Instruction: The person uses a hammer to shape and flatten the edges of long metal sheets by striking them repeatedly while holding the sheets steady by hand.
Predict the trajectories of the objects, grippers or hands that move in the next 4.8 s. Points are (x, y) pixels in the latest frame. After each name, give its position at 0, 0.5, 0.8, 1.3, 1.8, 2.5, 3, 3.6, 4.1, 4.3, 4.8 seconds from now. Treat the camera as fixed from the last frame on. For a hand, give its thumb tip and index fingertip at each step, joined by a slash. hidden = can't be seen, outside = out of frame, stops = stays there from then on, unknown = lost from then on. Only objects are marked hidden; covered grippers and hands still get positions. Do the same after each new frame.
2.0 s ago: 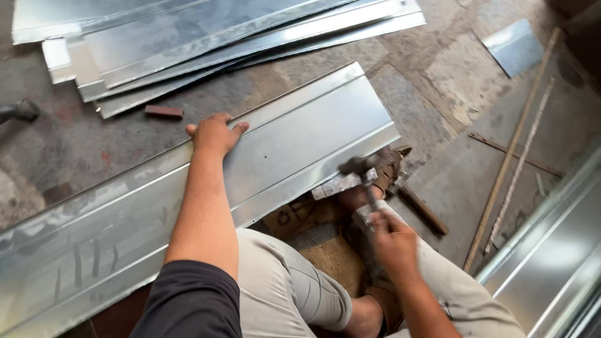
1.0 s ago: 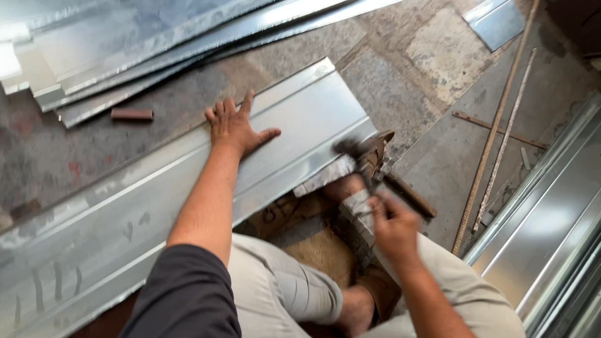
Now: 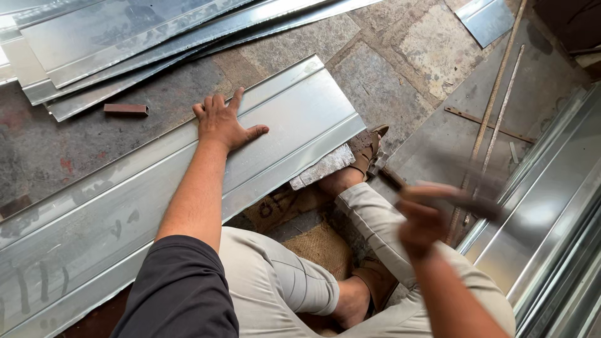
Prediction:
ball-peen hammer with dark handle: (470, 202) (561, 227) (373, 154) (357, 167) (449, 178) (533, 197) (486, 163) (566, 181) (418, 115) (565, 159) (504, 104)
left hand: (269, 133)/(240, 91) (263, 136)/(236, 93) (258, 137)/(232, 92) (254, 141)/(228, 96) (256, 141)/(227, 95) (307, 108)/(294, 76) (334, 129)/(336, 106) (326, 133)/(331, 106) stops
right hand: (391, 199)/(396, 183) (505, 213)/(511, 195) (378, 180)/(381, 171) (364, 190)/(367, 183) (423, 198)/(421, 185) (484, 216)/(475, 194) (463, 190)/(454, 187) (530, 198)/(550, 179) (423, 149)/(434, 134) (510, 155)/(512, 142) (466, 140)/(484, 125)

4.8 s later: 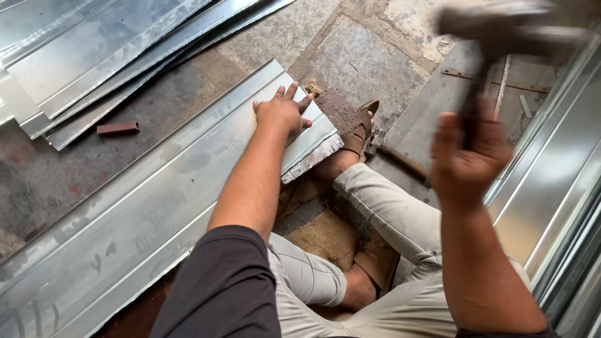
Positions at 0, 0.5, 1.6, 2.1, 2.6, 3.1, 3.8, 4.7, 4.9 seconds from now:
ball-peen hammer with dark handle: (484, 70) (355, 140) (363, 139) (462, 152) (552, 115) (374, 99) (485, 85) (341, 139) (454, 80)
left hand: (312, 127)/(313, 96) (303, 131)/(305, 100) (307, 131)/(307, 101) (312, 127)/(299, 99) (298, 134)/(297, 102) (300, 132)/(298, 103) (305, 130)/(303, 103) (293, 119)/(304, 106) (291, 118)/(305, 104)
right hand: (445, 117)/(464, 97) (358, 158)/(362, 146) (386, 159)/(386, 144) (408, 155)/(407, 152) (534, 136)/(524, 120) (376, 124)/(379, 116) (431, 117)/(437, 112) (356, 154)/(362, 154) (414, 130)/(409, 132)

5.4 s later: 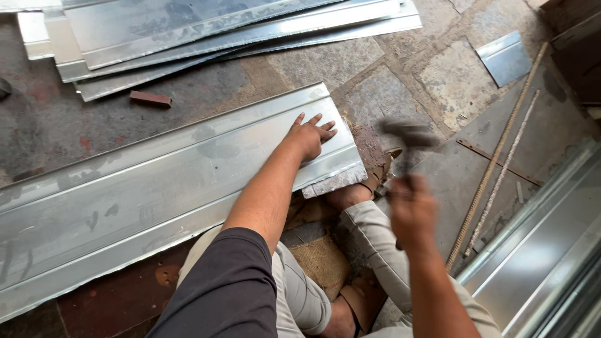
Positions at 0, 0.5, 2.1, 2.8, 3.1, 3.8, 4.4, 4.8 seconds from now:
ball-peen hammer with dark handle: (408, 155) (376, 167) (349, 179) (414, 152) (399, 210) (345, 177) (357, 182) (362, 185)
right hand: (399, 184)/(401, 186) (378, 196)/(380, 194) (350, 207)/(351, 203) (390, 191)/(394, 187) (362, 212)/(364, 208) (353, 211)/(357, 203) (356, 221)/(361, 215) (362, 220)/(364, 210)

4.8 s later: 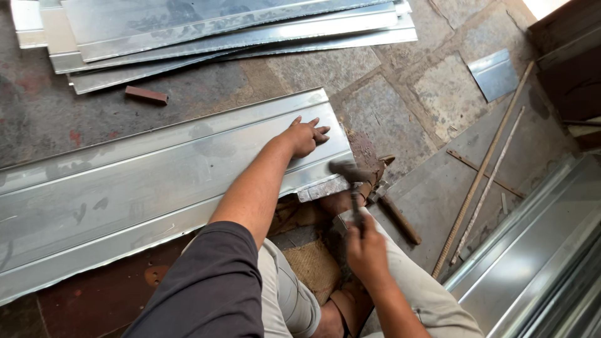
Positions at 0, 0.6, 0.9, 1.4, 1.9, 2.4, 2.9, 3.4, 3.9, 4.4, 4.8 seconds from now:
ball-peen hammer with dark handle: (354, 192) (367, 193) (357, 195) (363, 204) (449, 218) (408, 221) (503, 288) (541, 273) (532, 226) (425, 178) (352, 187)
long ribbed metal sheet: (164, 188) (164, 187) (158, 190) (131, 184) (182, 179) (185, 176) (190, 180) (189, 181) (192, 179) (180, 186) (181, 185)
left hand: (308, 140)/(330, 141) (309, 143)/(329, 144) (304, 146)/(326, 146) (150, 138)/(125, 136) (209, 117)/(186, 121) (207, 117)/(185, 124) (212, 118)/(187, 133) (213, 117)/(187, 132) (214, 121)/(193, 115) (272, 183)/(255, 142) (271, 179)/(254, 140)
right hand: (353, 227)/(356, 218) (361, 215)/(368, 209) (357, 220)/(366, 217) (354, 228)/(357, 228) (416, 249)/(413, 249) (373, 233)/(373, 229) (440, 259)/(428, 257) (452, 252)/(447, 248) (454, 235)/(443, 236) (403, 210)/(399, 216) (353, 219)/(355, 219)

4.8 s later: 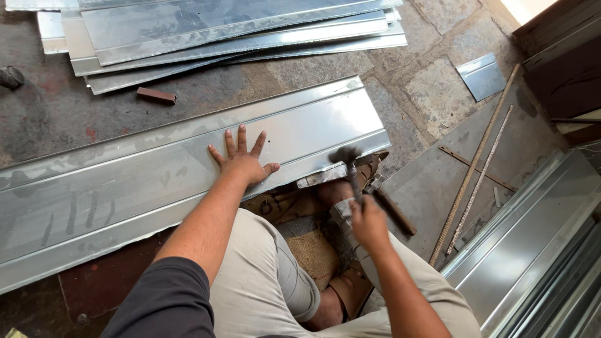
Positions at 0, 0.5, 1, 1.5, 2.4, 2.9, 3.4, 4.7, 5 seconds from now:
ball-peen hammer with dark handle: (352, 174) (346, 179) (412, 194) (483, 207) (379, 153) (352, 167) (340, 179) (368, 202) (363, 205)
long ribbed metal sheet: (197, 172) (197, 171) (195, 173) (190, 180) (193, 181) (196, 180) (197, 181) (171, 178) (189, 160)
left hand: (279, 167)/(263, 133) (280, 165)/(263, 132) (280, 165)/(264, 133) (280, 167)/(265, 135) (278, 170)/(265, 137) (280, 170)/(269, 138) (279, 170)/(268, 137) (76, 142)/(41, 145) (104, 109)/(73, 113)
right hand: (354, 203)/(356, 203) (360, 200)/(362, 201) (373, 201)/(377, 196) (418, 205)/(412, 206) (373, 186)/(374, 191) (357, 199)/(358, 200) (347, 208)/(353, 206) (354, 236)/(356, 237) (351, 235)/(354, 235)

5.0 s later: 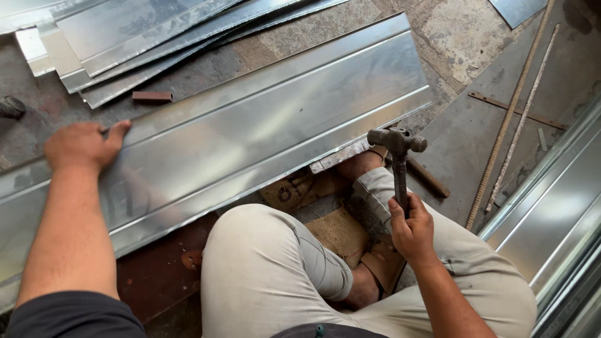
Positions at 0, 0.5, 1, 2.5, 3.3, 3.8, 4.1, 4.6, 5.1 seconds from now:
ball-peen hammer with dark handle: (399, 167) (485, 149) (557, 199) (447, 151) (405, 150) (407, 146) (422, 141) (497, 117) (424, 116)
long ribbed metal sheet: (216, 155) (232, 141) (232, 146) (194, 146) (211, 142) (231, 147) (231, 147) (243, 138) (235, 143)
left hand: (128, 125)/(102, 135) (161, 113)/(135, 131) (163, 122)/(135, 134) (142, 100)/(132, 103) (157, 103)/(130, 106) (222, 106)/(195, 102) (211, 95)/(196, 111) (213, 86)/(190, 107) (214, 100)/(195, 114)
right hand: (392, 200)/(395, 199) (449, 189)/(450, 191) (494, 184)/(492, 177) (428, 178)/(424, 179) (397, 179)/(393, 173) (406, 177)/(400, 171) (416, 175)/(413, 169) (462, 161)/(466, 149) (417, 150)/(419, 145)

